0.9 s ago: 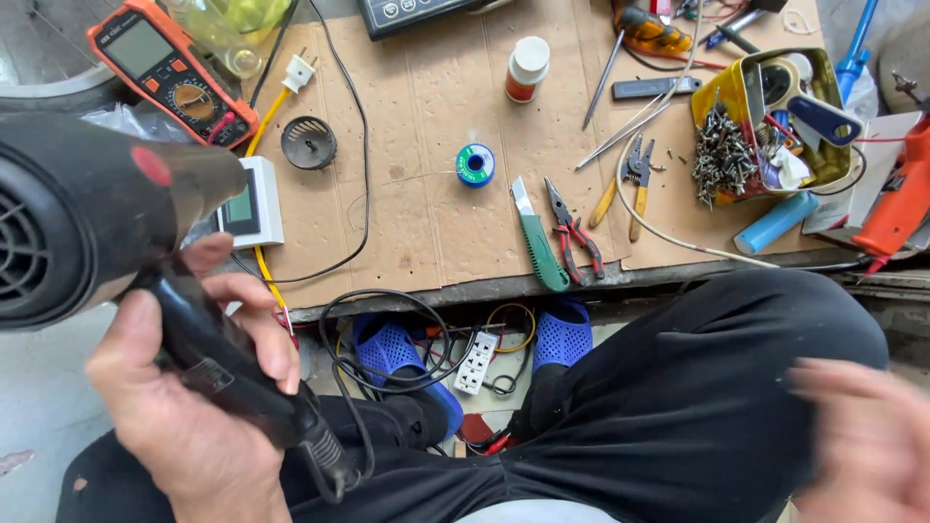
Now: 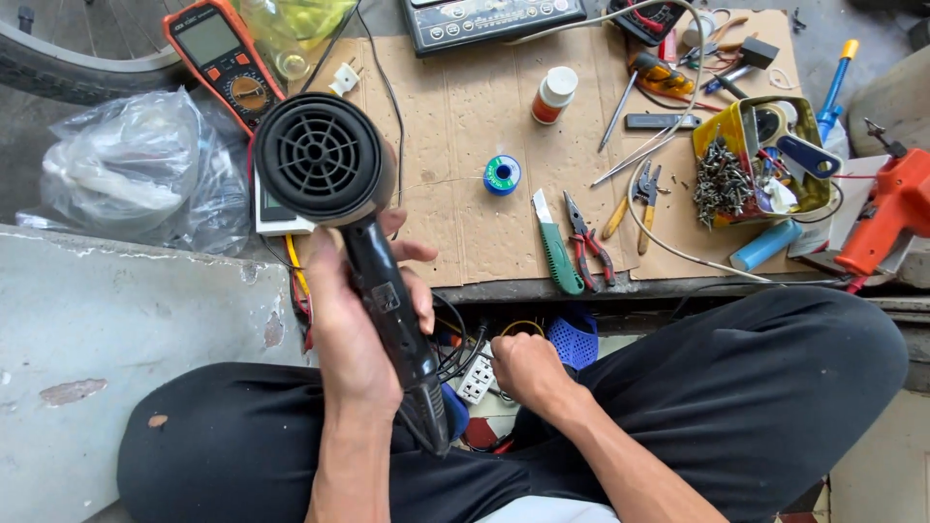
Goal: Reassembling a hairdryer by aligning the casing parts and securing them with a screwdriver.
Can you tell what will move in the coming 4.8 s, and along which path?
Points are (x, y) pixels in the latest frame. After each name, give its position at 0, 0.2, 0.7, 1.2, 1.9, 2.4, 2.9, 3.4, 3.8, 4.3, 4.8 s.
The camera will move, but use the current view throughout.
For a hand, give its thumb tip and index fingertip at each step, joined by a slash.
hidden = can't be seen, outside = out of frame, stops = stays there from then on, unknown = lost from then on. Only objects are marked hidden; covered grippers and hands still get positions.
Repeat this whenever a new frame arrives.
black hairdryer: (353, 218) (377, 227) (428, 235) (499, 254) (528, 279) (528, 279) (539, 280) (538, 278) stops
screwdriver with orange and blue handle: (462, 340) (475, 358) (743, 416) (565, 421) (610, 308) (592, 300) (575, 276) (538, 250) (507, 225) (485, 205) (508, 213)
left hand: (317, 237)/(399, 209) (350, 240)/(411, 217) (419, 246)/(453, 236) (485, 264)/(517, 257) (517, 288)/(548, 301) (520, 289)/(549, 302) (523, 287)/(557, 299) (524, 287)/(559, 301) (518, 288)/(553, 305) (518, 284)/(555, 295) (521, 283)/(556, 296)
right hand: (500, 363)/(510, 364) (512, 380)/(520, 380) (795, 389)/(790, 370) (565, 464)/(543, 428) (670, 359)/(643, 329) (663, 359)/(636, 327) (690, 348)/(646, 315) (677, 322)/(619, 291) (670, 316)/(609, 287) (669, 310)/(608, 284) (696, 333)/(622, 291)

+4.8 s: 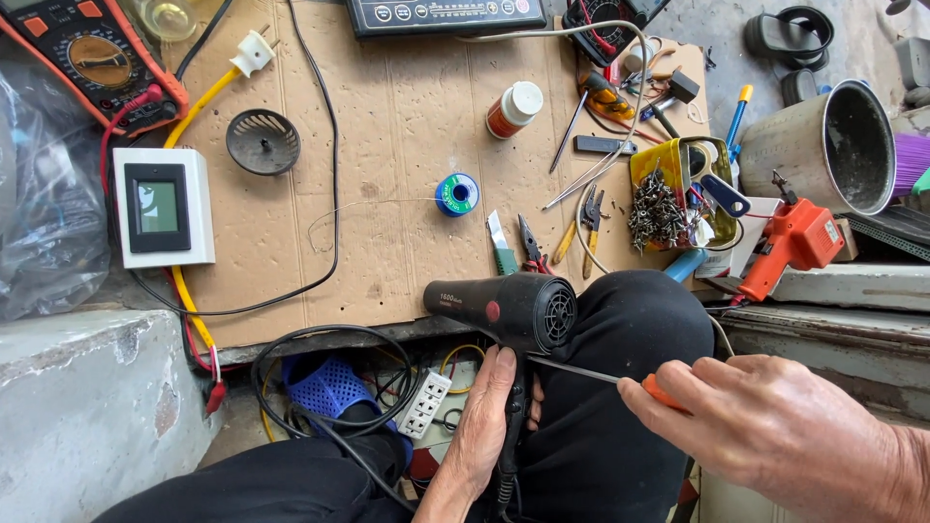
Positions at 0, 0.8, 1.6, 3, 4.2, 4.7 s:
screwdriver with orange and blue handle: (622, 382) (630, 383) (624, 382) (633, 389) (614, 495) (616, 496)
left hand: (504, 352)/(535, 360) (505, 354)/(536, 363) (502, 352)/(534, 359) (471, 363)/(526, 397) (472, 364)/(529, 414) (475, 361)/(525, 419)
right hand: (705, 431)/(633, 383) (659, 413)/(638, 393) (706, 427)/(629, 376) (663, 419)/(658, 397) outside/(633, 505) outside/(624, 505)

